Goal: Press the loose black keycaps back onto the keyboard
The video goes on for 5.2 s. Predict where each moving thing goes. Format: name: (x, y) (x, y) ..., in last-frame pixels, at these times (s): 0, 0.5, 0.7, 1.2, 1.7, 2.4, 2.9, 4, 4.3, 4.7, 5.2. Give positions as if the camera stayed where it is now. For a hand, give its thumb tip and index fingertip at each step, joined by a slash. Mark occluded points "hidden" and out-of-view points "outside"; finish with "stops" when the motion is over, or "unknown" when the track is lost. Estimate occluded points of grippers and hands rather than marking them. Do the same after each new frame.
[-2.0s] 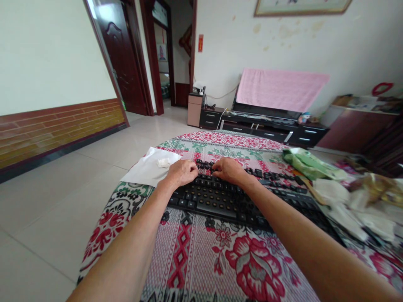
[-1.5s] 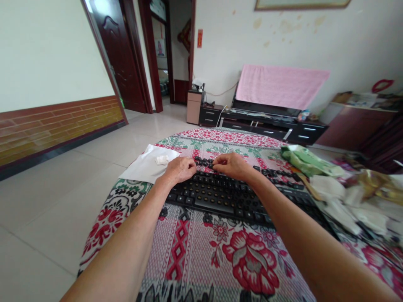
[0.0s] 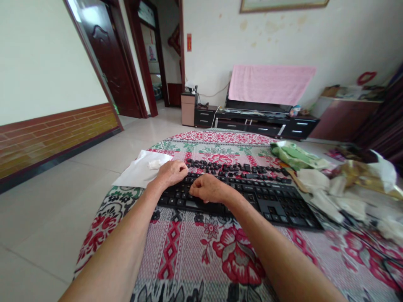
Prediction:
left hand: (186, 170)/(185, 174) (186, 170)/(186, 174) (186, 170)/(186, 174) (185, 170)/(186, 173) (186, 169)/(185, 173) (188, 185)/(187, 186) (191, 194)/(186, 195) (188, 194)/(189, 195) stops

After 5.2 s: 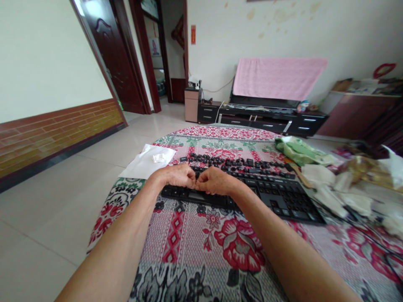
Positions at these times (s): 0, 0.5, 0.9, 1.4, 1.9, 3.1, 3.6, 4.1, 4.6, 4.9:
black keycap: (195, 186) (196, 177) (196, 178) (196, 177) (194, 176) (196, 187) stops
left hand: (192, 188)/(192, 188) (194, 179)/(192, 181) (195, 177)/(193, 180) (192, 180)/(193, 178) (193, 178)/(197, 173) (191, 189)/(188, 187) stops
right hand: (199, 188)/(201, 192) (200, 185)/(197, 182) (199, 184)/(196, 181) (200, 182)/(197, 180) (197, 182)/(194, 179) (199, 189)/(193, 192) (199, 188)/(192, 192) (197, 187)/(201, 193) stops

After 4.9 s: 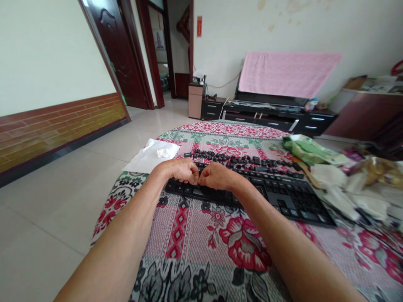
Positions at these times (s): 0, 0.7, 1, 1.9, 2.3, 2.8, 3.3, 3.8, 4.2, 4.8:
left hand: (194, 184)/(194, 184) (195, 184)/(196, 185) (195, 184)/(196, 185) (194, 184)/(195, 185) (195, 184)/(196, 185) (204, 161)/(204, 162) stops
right hand: (202, 181)/(205, 187) (199, 184)/(206, 190) (195, 181)/(205, 190) (202, 185)/(206, 189) (205, 184)/(208, 190) (230, 160)/(226, 160) (230, 154)/(227, 154) (217, 159)/(215, 159) (218, 162)/(216, 163) (217, 160)/(213, 159)

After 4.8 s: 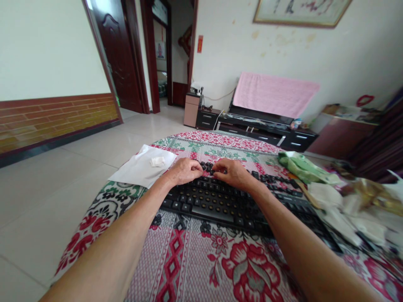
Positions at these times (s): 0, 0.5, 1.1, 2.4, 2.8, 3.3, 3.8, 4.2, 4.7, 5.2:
black keycap: (213, 172) (213, 174) (213, 178) (214, 175) (214, 176) (213, 176) (232, 168) (233, 166) (221, 168) (218, 170)
left hand: (202, 173)/(202, 174) (204, 174)/(205, 174) (209, 179)/(212, 177) (209, 174)/(209, 172) (209, 175)/(209, 174) (209, 175)/(209, 174) (203, 167)/(203, 168) (204, 168)/(204, 169) (218, 169)/(218, 169) (216, 170)/(216, 167)
right hand: (217, 174)/(213, 172) (218, 177)/(214, 174) (217, 183)/(214, 179) (218, 181)/(216, 175) (217, 182)/(215, 176) (217, 182)/(214, 176) (233, 169)/(230, 164) (235, 169)/(231, 164) (224, 171)/(220, 168) (222, 174)/(216, 169)

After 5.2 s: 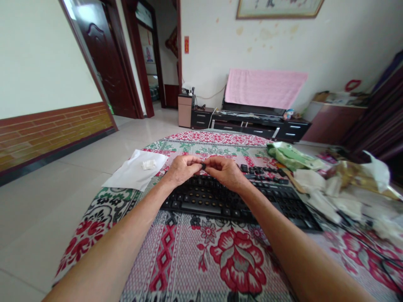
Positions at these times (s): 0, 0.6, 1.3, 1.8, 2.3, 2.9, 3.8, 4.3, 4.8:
black keycap: (203, 167) (194, 162) (193, 165) (194, 165) (193, 165) (194, 166) (194, 167) (195, 166) (190, 161)
black keycap: hidden hidden hidden (207, 172) (207, 173) (210, 175) (192, 198) stops
left hand: (202, 166)/(203, 164) (194, 164)/(196, 163) (189, 166)/(194, 163) (189, 166)/(194, 164) (189, 166)/(194, 165) (191, 167)/(195, 165) (190, 167)/(195, 166) (191, 168)/(195, 166) (189, 161)/(191, 158)
right hand: (207, 170)/(202, 166) (223, 159)/(220, 157) (218, 169)/(213, 169) (212, 173)/(207, 171) (213, 173)/(207, 172) (215, 177)/(208, 175) (198, 200)/(191, 199) stops

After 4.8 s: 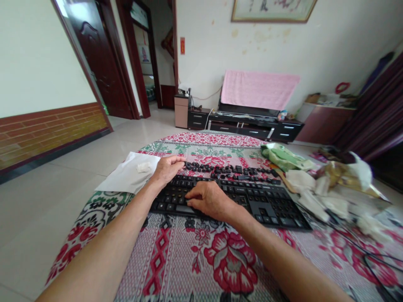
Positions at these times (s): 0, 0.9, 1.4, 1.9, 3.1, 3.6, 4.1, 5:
black keycap: (184, 163) (184, 164) (197, 170) hidden hidden hidden hidden hidden
left hand: (184, 163)/(186, 160) (184, 164)/(186, 161) (195, 171)/(197, 169) (196, 174)/(196, 175) unknown
right hand: (190, 202)/(185, 201) (191, 202)/(185, 202) (192, 202)/(190, 205) (193, 202)/(190, 205) (193, 202)/(188, 201) (191, 203)/(190, 208) (192, 203)/(192, 210) (194, 202)/(190, 205)

